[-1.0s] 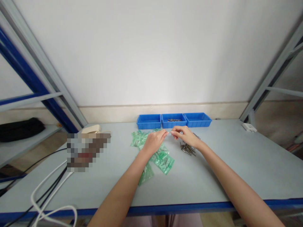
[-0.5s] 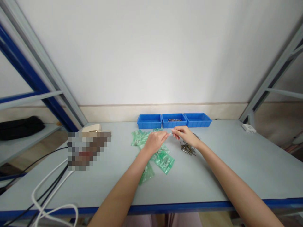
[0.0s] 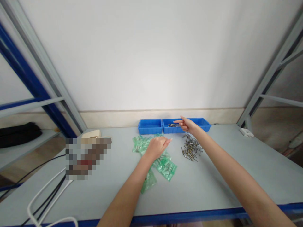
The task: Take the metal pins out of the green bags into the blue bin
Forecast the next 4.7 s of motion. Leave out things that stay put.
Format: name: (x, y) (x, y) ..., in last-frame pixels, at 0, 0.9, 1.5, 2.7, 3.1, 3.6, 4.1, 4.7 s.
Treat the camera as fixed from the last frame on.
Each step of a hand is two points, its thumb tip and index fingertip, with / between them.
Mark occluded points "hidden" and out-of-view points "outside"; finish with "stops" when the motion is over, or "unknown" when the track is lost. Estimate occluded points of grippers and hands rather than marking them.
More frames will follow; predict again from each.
metal pin: hidden (171, 139) (171, 136) (173, 138) (173, 137) (174, 140) (173, 139) (171, 124)
left hand: (171, 139)/(167, 146) (172, 143)/(170, 140) (167, 138)/(167, 141) (169, 140)/(168, 144) (170, 139)/(168, 144) (173, 142)/(170, 142) (171, 139)/(167, 145) (168, 137)/(164, 145)
right hand: (179, 116)/(175, 123) (174, 139)/(172, 136) (173, 137)/(173, 137) (175, 135)/(179, 147) (174, 137)/(175, 142) (175, 135)/(179, 147) (174, 138)/(176, 143) (175, 123)/(175, 126)

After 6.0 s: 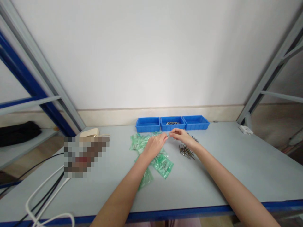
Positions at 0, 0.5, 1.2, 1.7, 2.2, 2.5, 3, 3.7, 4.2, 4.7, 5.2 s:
right hand: (170, 135)/(170, 135) (169, 134)/(171, 140) (170, 134)/(171, 140) (171, 133)/(176, 143) (171, 132)/(174, 142) (170, 134)/(172, 140) (170, 135)/(171, 138) (169, 126)/(173, 135) (176, 142)/(183, 143) (175, 146)/(175, 146) (172, 139)/(172, 140)

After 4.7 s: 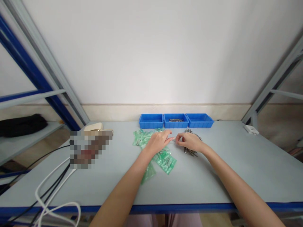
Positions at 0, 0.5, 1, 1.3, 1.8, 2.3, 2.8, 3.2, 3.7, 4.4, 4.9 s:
metal pin: (174, 140) (174, 136) (174, 135) (174, 134) (174, 134) (174, 134) (174, 133) (172, 134) (176, 118) hidden hidden
left hand: (173, 138)/(170, 135) (172, 137)/(170, 138) (171, 136)/(168, 137) (170, 135)/(168, 137) (171, 135)/(168, 138) (170, 135)/(168, 138) (171, 135)/(167, 138) (170, 135)/(167, 138) (127, 131)/(121, 126) (103, 150)/(88, 141) (107, 142)/(102, 133)
right hand: (178, 143)/(178, 144) (175, 136)/(175, 137) (175, 135)/(176, 140) (176, 134)/(176, 137) (176, 134)/(176, 137) (176, 134)/(176, 137) (176, 134)/(177, 139) (172, 131)/(175, 137) (175, 116)/(177, 127) (181, 128)/(182, 138) (180, 131)/(183, 141)

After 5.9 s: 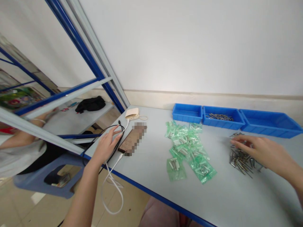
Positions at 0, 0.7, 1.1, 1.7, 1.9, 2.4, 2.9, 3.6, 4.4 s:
metal pin: hidden hidden hidden hidden hidden (217, 142) (223, 131) (219, 130) (219, 131)
smartphone: (132, 140) (132, 140) (134, 135) (136, 135) (135, 136) stops
left hand: (121, 134)/(118, 126) (123, 139)/(121, 130) (139, 138)/(130, 126) (144, 131)/(135, 121) (144, 130)/(135, 122) (153, 126)/(143, 117) (219, 131)/(219, 129) (214, 130)/(214, 133) (217, 132)/(215, 133)
right hand: (230, 140)/(232, 144) (237, 155)/(235, 154) (236, 146)/(232, 147) (228, 143)/(224, 143) (226, 143)/(223, 144) (221, 143)/(216, 143) (227, 134)/(225, 131) (225, 133)/(222, 131) (223, 132)/(221, 135)

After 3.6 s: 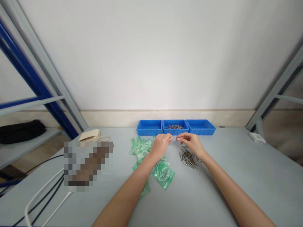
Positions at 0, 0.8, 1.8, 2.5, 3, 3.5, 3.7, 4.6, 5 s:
metal pin: hidden hidden hidden hidden hidden (178, 149) (177, 148) (176, 141) (177, 141)
left hand: (171, 138)/(172, 141) (173, 140)/(173, 141) (173, 139)/(171, 145) (170, 137)/(169, 147) (172, 138)/(170, 148) (178, 151)/(176, 147) (175, 149)/(175, 150) (174, 142)/(174, 144) (174, 142)/(173, 145)
right hand: (178, 139)/(177, 138) (177, 138)/(177, 141) (177, 140)/(177, 143) (177, 117)/(176, 125) (180, 155)/(177, 153) (180, 148)/(179, 149) (180, 147)/(179, 148) (179, 141)/(179, 145) (179, 142)/(179, 145)

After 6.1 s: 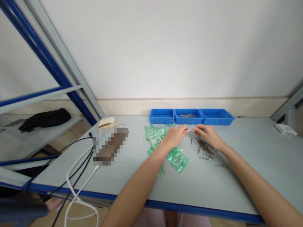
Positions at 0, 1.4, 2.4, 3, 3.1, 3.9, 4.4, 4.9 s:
left hand: (189, 131)/(187, 131) (188, 130)/(187, 135) (185, 125)/(184, 133) (189, 133)/(188, 133) (190, 133)/(187, 133) (189, 131)/(187, 133) stops
right hand: (193, 128)/(195, 135) (193, 128)/(193, 131) (194, 139)/(189, 135) (191, 131)/(191, 135) (192, 131)/(191, 134) (192, 132)/(192, 133) (194, 130)/(194, 136) (195, 128)/(197, 138)

